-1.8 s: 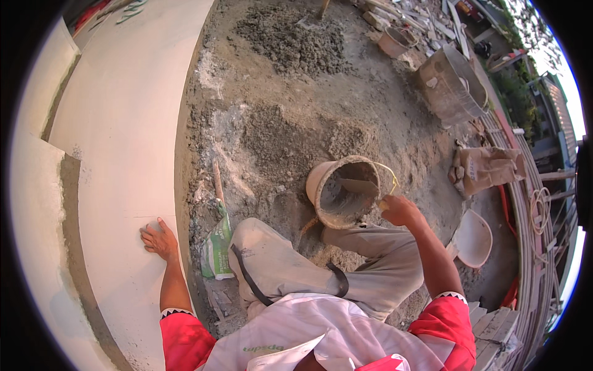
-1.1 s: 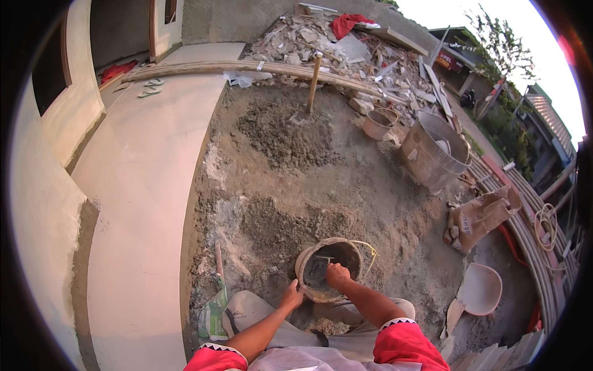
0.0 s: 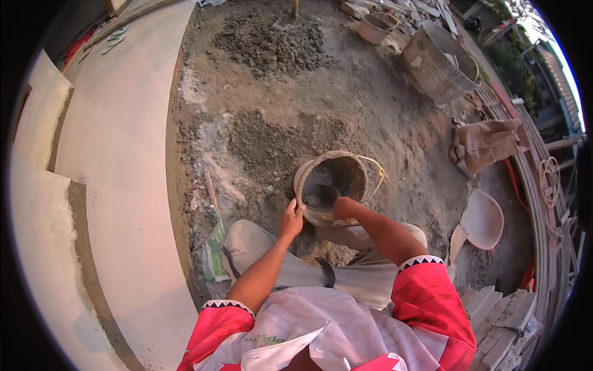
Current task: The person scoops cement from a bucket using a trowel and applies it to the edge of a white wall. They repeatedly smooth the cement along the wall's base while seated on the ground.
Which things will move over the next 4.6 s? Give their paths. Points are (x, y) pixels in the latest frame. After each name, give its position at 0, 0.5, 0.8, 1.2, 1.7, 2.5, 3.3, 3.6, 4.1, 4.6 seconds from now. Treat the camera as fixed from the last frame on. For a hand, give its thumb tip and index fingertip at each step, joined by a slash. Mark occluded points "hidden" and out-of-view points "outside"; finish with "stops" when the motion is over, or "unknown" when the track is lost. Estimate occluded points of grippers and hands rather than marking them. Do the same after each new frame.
wooden-handled metal trowel: (327, 198) (321, 199) (333, 197) (357, 198) (275, 203) (239, 216) (203, 234) (209, 238) (253, 186) (206, 209)
left hand: (304, 205)/(294, 198) (305, 205)/(295, 199) (306, 204)/(296, 201) (181, 227)/(184, 226) (167, 261)/(158, 262) stops
right hand: (336, 217)/(336, 211) (322, 206)/(321, 205) (342, 209)/(336, 206) (379, 215)/(365, 210) (291, 218)/(281, 211) (231, 234)/(235, 224) (206, 246)/(210, 245) (218, 250)/(217, 246) (239, 206)/(247, 194) (207, 230)/(211, 218)

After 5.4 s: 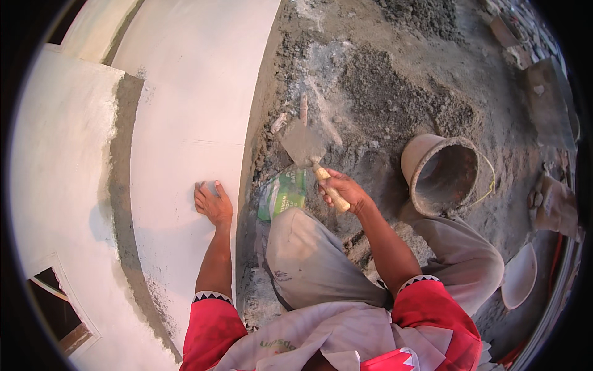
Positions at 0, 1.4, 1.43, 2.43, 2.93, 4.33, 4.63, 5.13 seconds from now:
wooden-handled metal trowel: (313, 161) (453, 162) (451, 159) (453, 184) (442, 184) (440, 179) (430, 183) (442, 189)
right hand: (322, 181)/(317, 172) (469, 187)/(461, 169) (464, 182)/(456, 165) (464, 203)/(465, 201) (449, 205)/(447, 197) (443, 199)/(444, 195) (434, 199)/(435, 198) (448, 211)/(442, 206)

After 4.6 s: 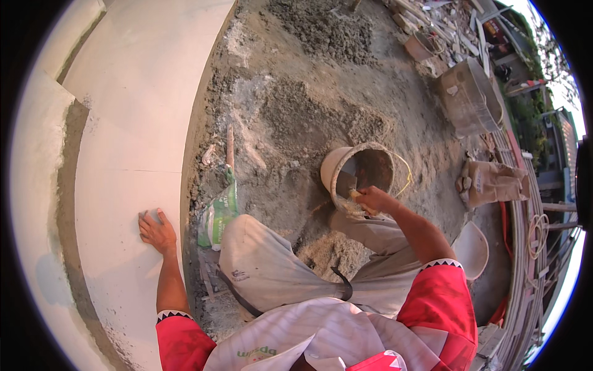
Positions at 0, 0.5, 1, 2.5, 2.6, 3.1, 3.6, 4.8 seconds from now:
wooden-handled metal trowel: (351, 188) (363, 190) (338, 199) (214, 208) (219, 207) (211, 193) (244, 169) (210, 172)
right hand: (357, 201)/(358, 200) (372, 207)/(367, 205) (345, 229)/(340, 219) (227, 219)/(231, 221) (232, 216)/(233, 218) (218, 209)/(223, 211) (255, 185)/(251, 184) (215, 188)/(215, 186)

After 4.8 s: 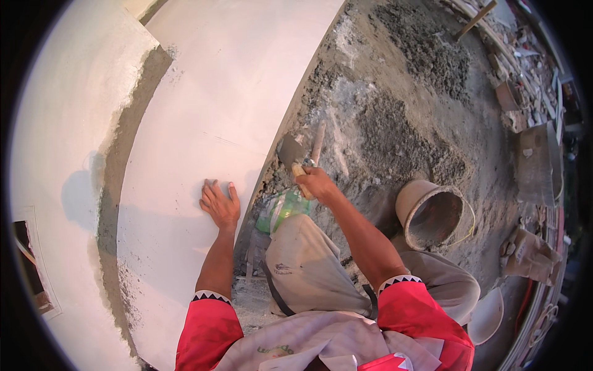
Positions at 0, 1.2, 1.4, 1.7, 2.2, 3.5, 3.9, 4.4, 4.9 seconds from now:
wooden-handled metal trowel: (295, 162) (296, 175) (304, 182) (367, 151) (315, 147) (297, 169) (287, 174) (349, 177) (301, 171)
right hand: (295, 180)/(294, 177) (304, 196)/(302, 190) (317, 201)/(310, 192) (364, 177)/(364, 163) (302, 177)/(315, 163) (302, 191)/(301, 186) (289, 194)/(288, 189) (352, 199)/(349, 189) (296, 195)/(300, 187)

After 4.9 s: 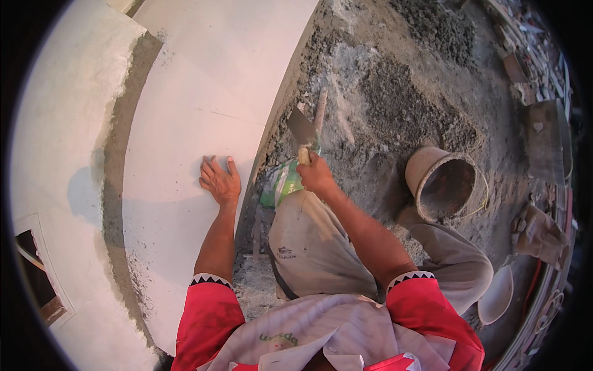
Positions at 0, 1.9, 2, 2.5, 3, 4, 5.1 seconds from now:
wooden-handled metal trowel: (303, 140) (306, 153) (306, 159) (293, 169) (283, 162) (329, 94) (337, 109)
left hand: (230, 160)/(214, 157) (230, 163)/(214, 160) (231, 162)/(215, 159) (233, 160)/(216, 157) (231, 160)/(215, 158) (228, 161)/(213, 159) (221, 145)/(206, 153)
right hand: (300, 165)/(303, 157) (306, 181)/(309, 170) (307, 179)/(308, 173) (304, 181)/(300, 181) (286, 175)/(285, 175) (331, 112)/(352, 99) (334, 145)/(335, 145)

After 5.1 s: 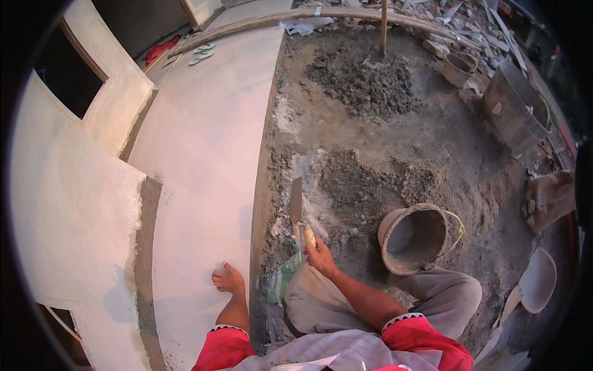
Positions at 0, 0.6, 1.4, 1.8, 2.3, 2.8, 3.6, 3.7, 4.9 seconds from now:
wooden-handled metal trowel: (299, 218) (284, 143) (270, 178) (272, 185) (273, 208) (272, 221) (269, 217) stops
right hand: (304, 246)/(308, 245) (277, 174)/(284, 172) (275, 195)/(283, 193) (274, 207)/(283, 203) (275, 223)/(285, 219) (271, 238)/(281, 234) (270, 232)/(279, 231) (270, 233)/(279, 232) (273, 230)/(283, 227)

